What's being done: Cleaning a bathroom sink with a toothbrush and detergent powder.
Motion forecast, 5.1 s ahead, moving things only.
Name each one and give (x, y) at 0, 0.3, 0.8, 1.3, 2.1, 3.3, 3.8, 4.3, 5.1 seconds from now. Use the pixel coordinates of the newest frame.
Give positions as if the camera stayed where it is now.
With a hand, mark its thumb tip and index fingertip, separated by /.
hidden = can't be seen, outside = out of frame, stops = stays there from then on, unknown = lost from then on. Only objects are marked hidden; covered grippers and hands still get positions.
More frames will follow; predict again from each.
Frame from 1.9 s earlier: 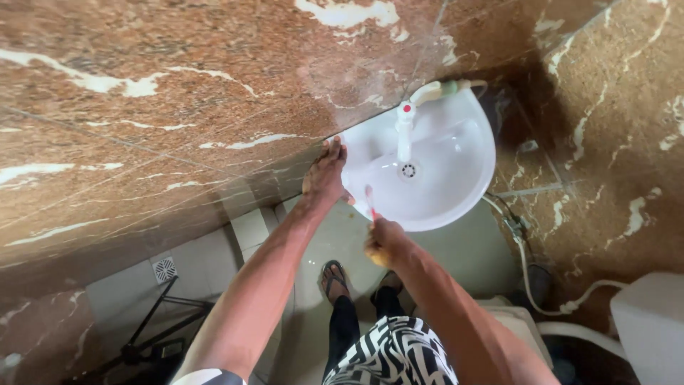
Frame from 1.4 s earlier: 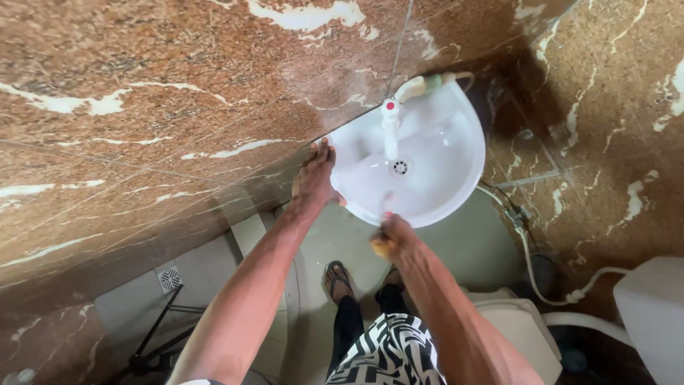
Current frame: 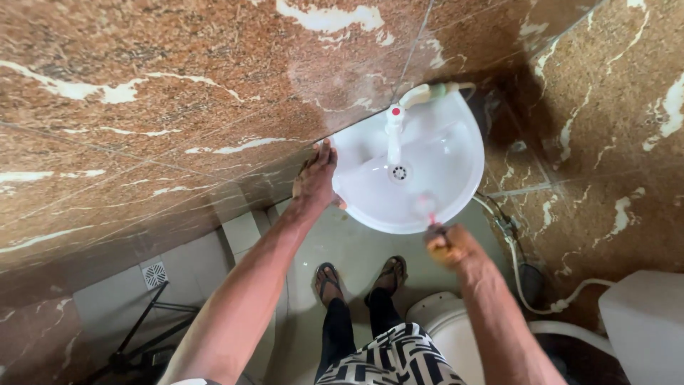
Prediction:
red toothbrush: (432, 219) (455, 209) (473, 180) (475, 158) (454, 157) (440, 175) (379, 209) (348, 201) hidden
left hand: (342, 212)/(333, 149) (343, 211)/(333, 147) (342, 211)/(330, 146) (341, 213)/(327, 147) (340, 214)/(328, 146) (341, 209)/(329, 147) (340, 216)/(329, 149) (330, 188)/(331, 148) (344, 215)/(334, 151)
right hand: (442, 229)/(435, 223) (463, 219)/(458, 215) (475, 192)/(462, 196) (456, 161)/(461, 157) (461, 164)/(475, 170) (436, 190)/(447, 196) (379, 216)/(376, 215) (352, 209)/(355, 204) (393, 169)/(390, 174)

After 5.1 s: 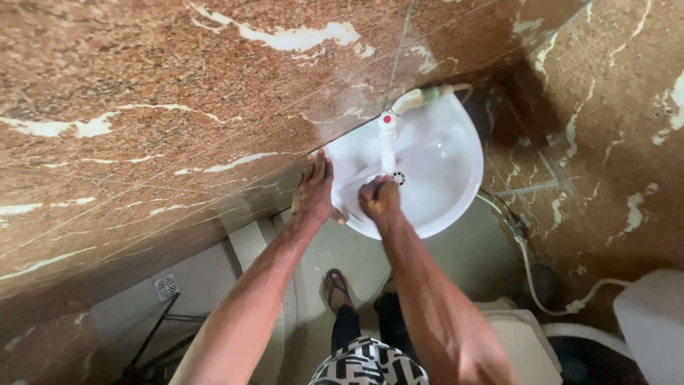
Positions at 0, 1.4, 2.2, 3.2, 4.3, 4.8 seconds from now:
red toothbrush: hidden (415, 164) (339, 197) (351, 175) (345, 193) (358, 185)
left hand: (339, 224)/(327, 160) (342, 228)/(326, 161) (326, 196)/(331, 159) (333, 193)/(335, 161) (331, 195)/(330, 160) (327, 192)/(331, 160)
right hand: (390, 175)/(386, 181) (406, 171)/(394, 179) (336, 198)/(342, 204) (346, 174)/(344, 193) (335, 194)/(341, 205) (346, 181)/(348, 196)

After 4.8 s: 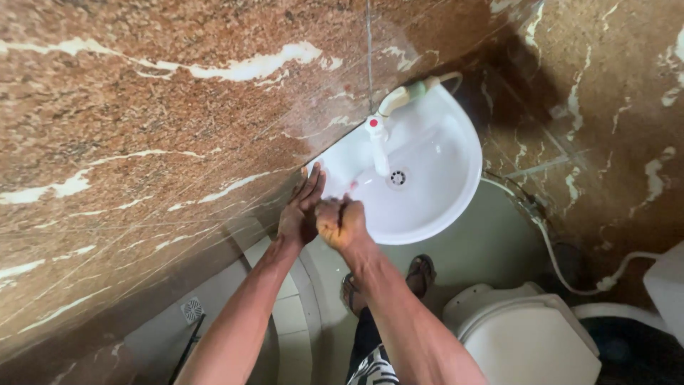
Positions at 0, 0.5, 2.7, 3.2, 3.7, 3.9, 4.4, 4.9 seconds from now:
red toothbrush: (347, 196) (425, 212) (572, 55) outside hidden hidden hidden hidden
cream and green bidet sprayer with hose: (408, 93) (408, 93) (408, 93) (408, 93) (408, 93) (377, 137) (443, 117) (434, 258)
left hand: (321, 204)/(321, 172) (343, 231)/(325, 169) unknown
right hand: (338, 191)/(341, 206) (418, 222)/(417, 224) (554, 69)/(564, 59) (396, 312)/(390, 290) (384, 147)/(374, 128) (387, 144)/(375, 120) (431, 133)/(434, 139) (437, 257)/(425, 265)

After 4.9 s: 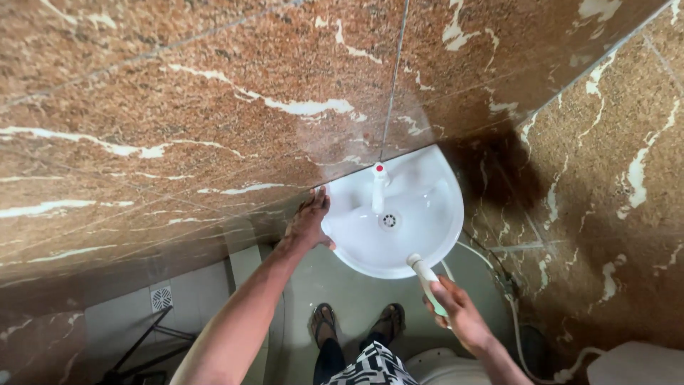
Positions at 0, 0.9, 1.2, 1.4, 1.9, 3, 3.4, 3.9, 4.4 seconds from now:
cream and green bidet sprayer with hose: (430, 284) (396, 269) (427, 262) (455, 248) (480, 212) (481, 189) (457, 209) (434, 224) (379, 231)
left hand: (331, 249)/(327, 197) (362, 252)/(352, 229) (412, 244)/(399, 241) (409, 247)/(387, 235) (423, 240)/(421, 229) (417, 238)/(400, 216) (405, 246)/(389, 225) (384, 254)/(366, 242) (368, 249)/(350, 229)
right hand: (435, 281)/(422, 288) (410, 253)/(400, 269) (441, 247)/(433, 268) (450, 241)/(445, 262) (458, 222)/(462, 248) (445, 213)/(456, 245) (438, 230)/(449, 254) (427, 239)/(430, 259) (388, 242)/(388, 266)

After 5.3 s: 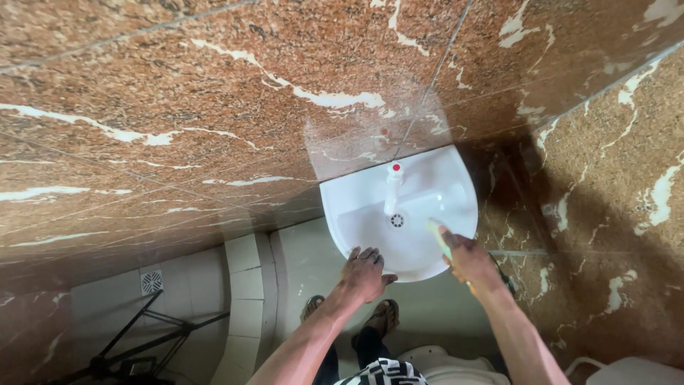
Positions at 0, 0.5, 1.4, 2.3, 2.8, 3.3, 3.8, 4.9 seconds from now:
cream and green bidet sprayer with hose: (441, 241) (478, 221) (462, 245) (439, 266) (408, 257) (416, 249) (455, 257) (414, 276)
left hand: (395, 276)/(379, 254) (419, 257)/(401, 236) (409, 256)/(404, 239) (389, 258)/(385, 250) (392, 262)/(383, 262) (389, 265)/(387, 265) (395, 258)/(388, 253) (384, 293)/(374, 267)
right hand: (441, 232)/(437, 251) (478, 214)/(471, 237) (462, 239)/(462, 264) (439, 258)/(434, 275) (409, 251)/(419, 269) (422, 240)/(419, 254) (454, 247)/(459, 268) (416, 262)/(415, 277)

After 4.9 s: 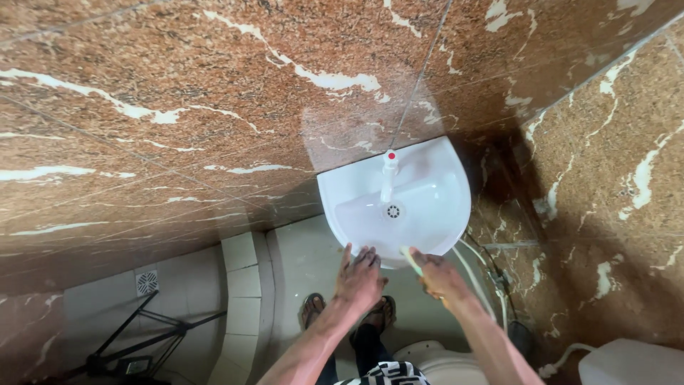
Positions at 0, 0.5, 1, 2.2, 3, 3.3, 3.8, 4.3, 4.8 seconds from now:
cream and green bidet sprayer with hose: (414, 264) (389, 261) (374, 250) (416, 212) (464, 201) (467, 226) (447, 264) (424, 269) (404, 268)
left hand: (384, 281)/(374, 256) (381, 302)/(375, 262) (380, 302)/(380, 263) (383, 303)/(383, 265) (387, 302)/(383, 265) (386, 303)/(382, 264) (388, 303)/(382, 266) (383, 303)/(382, 264) (382, 305)/(381, 264)
right hand: (415, 249)/(414, 265) (388, 244)/(387, 268) (374, 236)/(373, 259) (416, 213)/(420, 221) (462, 198)/(454, 219) (470, 219)/(463, 235) (453, 246)/(447, 265) (428, 259)/(421, 272) (408, 261)/(404, 281)

